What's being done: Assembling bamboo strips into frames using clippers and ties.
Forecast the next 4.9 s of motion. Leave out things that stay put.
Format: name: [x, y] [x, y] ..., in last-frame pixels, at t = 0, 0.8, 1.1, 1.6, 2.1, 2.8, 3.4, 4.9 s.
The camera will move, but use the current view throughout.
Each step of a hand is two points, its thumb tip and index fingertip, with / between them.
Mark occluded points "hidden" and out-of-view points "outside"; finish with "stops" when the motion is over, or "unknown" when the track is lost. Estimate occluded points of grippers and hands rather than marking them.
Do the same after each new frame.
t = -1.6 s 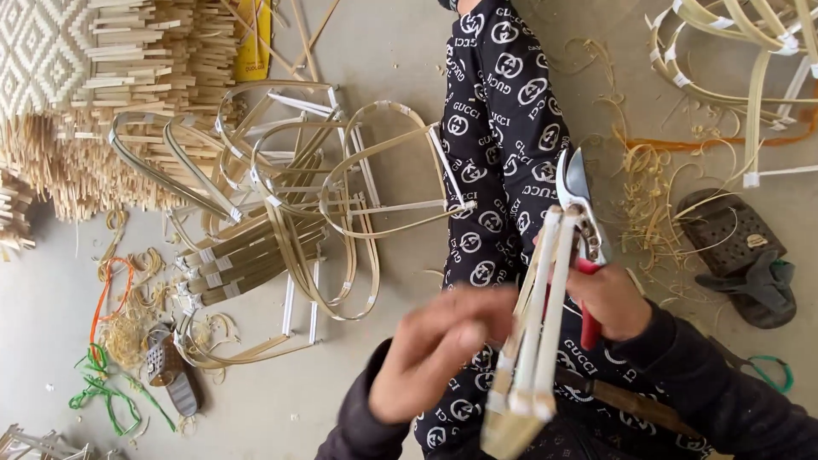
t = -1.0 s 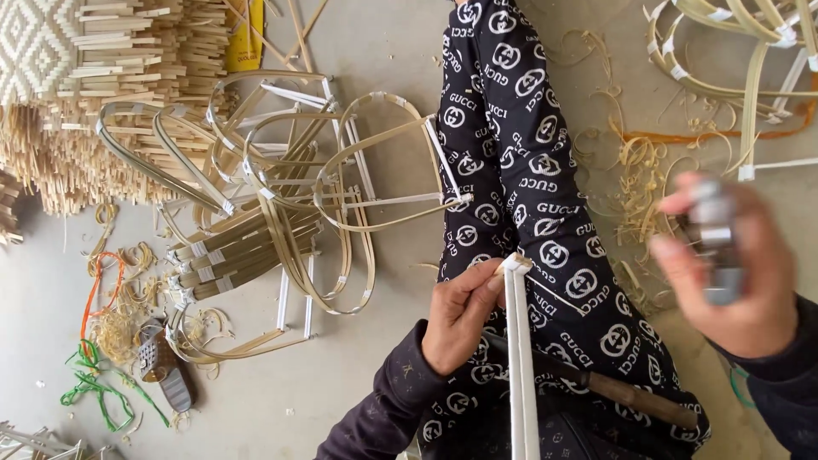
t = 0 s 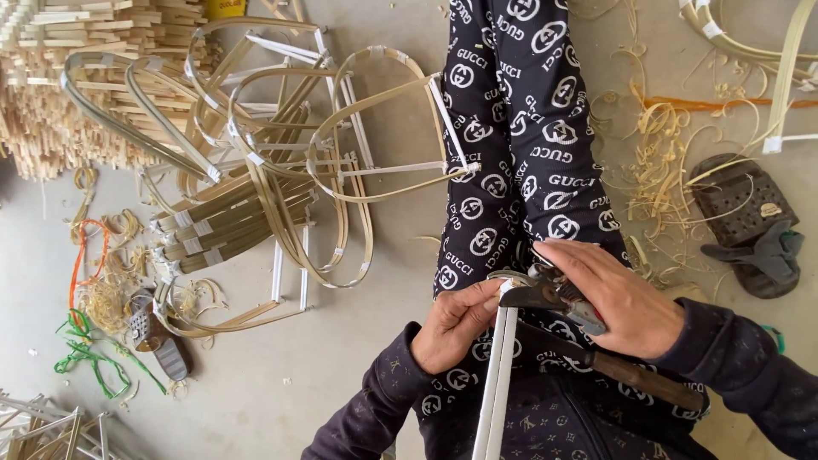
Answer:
red-handled pruning shears: [552, 294] [528, 229] [512, 255] [512, 255] [512, 255] [512, 255] [512, 255] [615, 234]
U-shaped bamboo frame with white crossbars: [498, 371] [411, 349] [480, 233] [578, 230] [680, 96] hidden hidden hidden
U-shaped bamboo frame with white crossbars: [394, 141] [394, 141] [394, 141] [394, 141] [394, 141] [377, 106] [480, 181] [469, 304]
left hand: [493, 304]/[514, 282] [421, 273]/[438, 247] [369, 212]/[372, 172] [499, 332]/[516, 261] [409, 215]/[398, 188] [341, 231]/[359, 210] [319, 222]/[323, 166] [369, 243]/[357, 205]
right hand: [563, 320]/[543, 239] [534, 239]/[542, 216] [564, 260]/[541, 216] [571, 236]/[555, 205] [709, 154]/[686, 135] [541, 235]/[527, 199] [582, 272]/[575, 241] [577, 284]/[562, 219]

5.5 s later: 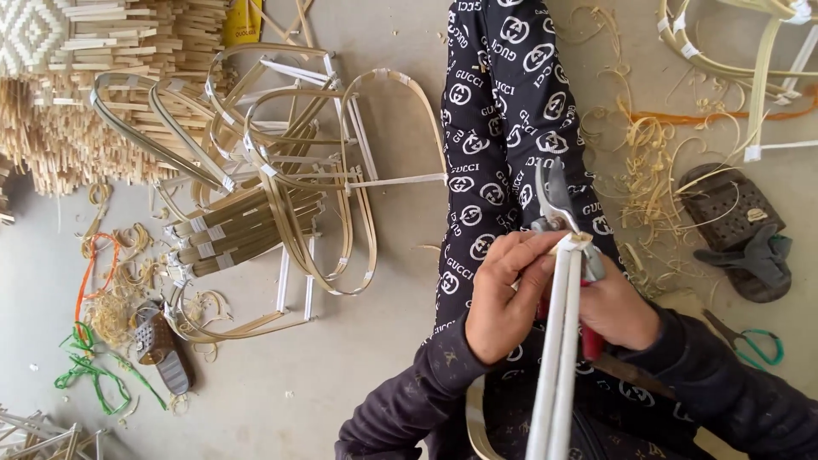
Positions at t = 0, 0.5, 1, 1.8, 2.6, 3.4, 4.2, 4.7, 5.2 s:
red-handled pruning shears: [571, 243] [574, 257] [519, 259] [525, 260] [525, 260] [515, 260] [563, 270] [575, 274] [550, 299]
U-shaped bamboo frame with white crossbars: [543, 351] [530, 363] [429, 272] hidden hidden hidden hidden hidden hidden
U-shaped bamboo frame with white crossbars: [394, 130] [394, 130] [394, 130] [386, 122] [534, 193] [405, 329] [489, 369] [496, 368] [510, 367]
left hand: [547, 258]/[559, 233] [505, 272]/[524, 254] [354, 215]/[357, 187] [382, 174]/[380, 166] [436, 277]/[420, 228] [412, 234]/[417, 202] [488, 288]/[503, 278] [486, 290]/[502, 273] [493, 298]/[506, 276]
right hand: [552, 282]/[545, 265] [598, 263]/[596, 213] [548, 301]/[523, 234] unknown

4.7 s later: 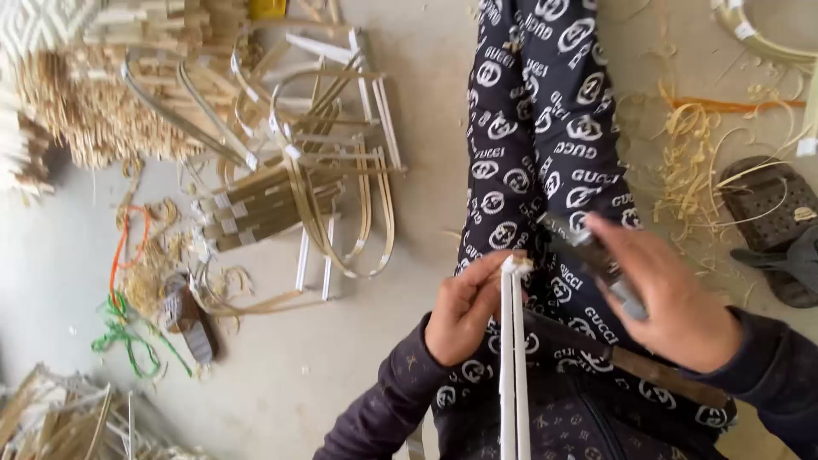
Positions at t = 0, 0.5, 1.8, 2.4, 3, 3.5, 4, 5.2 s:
red-handled pruning shears: [601, 266] [571, 290] [624, 200] [640, 252] [576, 246] [543, 242] stops
U-shaped bamboo frame with white crossbars: [511, 360] [524, 362] [534, 290] [511, 355] [471, 331] [516, 207] [621, 213] hidden
left hand: [504, 278]/[522, 261] [511, 287]/[526, 264] [480, 387]/[481, 313] [535, 264]/[558, 242] [449, 241]/[457, 215] [427, 275]/[425, 210] [550, 373]/[569, 361] [371, 165]/[370, 162]
right hand: [603, 282]/[598, 208] [600, 330]/[567, 236] [579, 245]/[574, 218] [618, 280]/[623, 224] [566, 287]/[570, 213] [595, 225]/[574, 197] [587, 237]/[580, 191] [647, 180]/[631, 153]

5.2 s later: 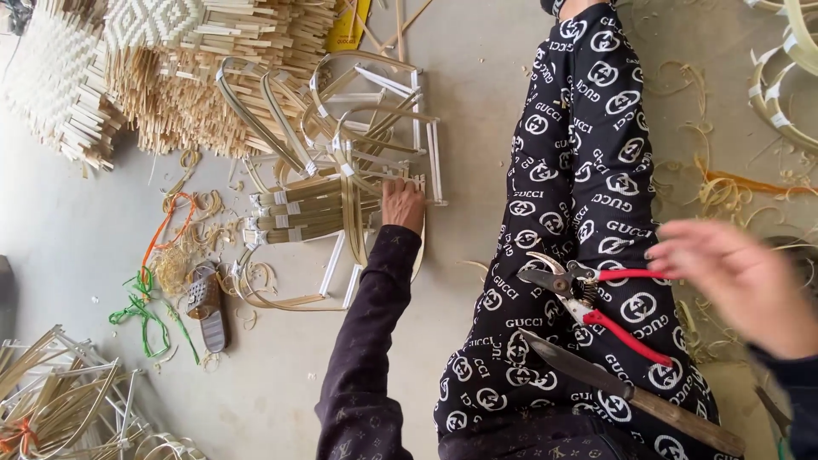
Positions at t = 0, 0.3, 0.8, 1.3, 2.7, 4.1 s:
red-handled pruning shears: [582, 289] [582, 289] [586, 284] [685, 295] [613, 306] [575, 299]
U-shaped bamboo frame with white crossbars: [387, 156] [423, 137] [557, 173] [494, 350] [554, 396] [586, 258]
left hand: [417, 198]/[416, 195] [425, 196]/[428, 183] [425, 283]/[426, 238] [493, 268]/[510, 247] [588, 329]/[603, 301] [496, 303]/[504, 253]
right hand: [685, 252]/[670, 226] [584, 318]/[581, 258] [599, 324]/[604, 260] [664, 307]/[657, 270] [576, 342]/[572, 306] [632, 294]/[620, 264]

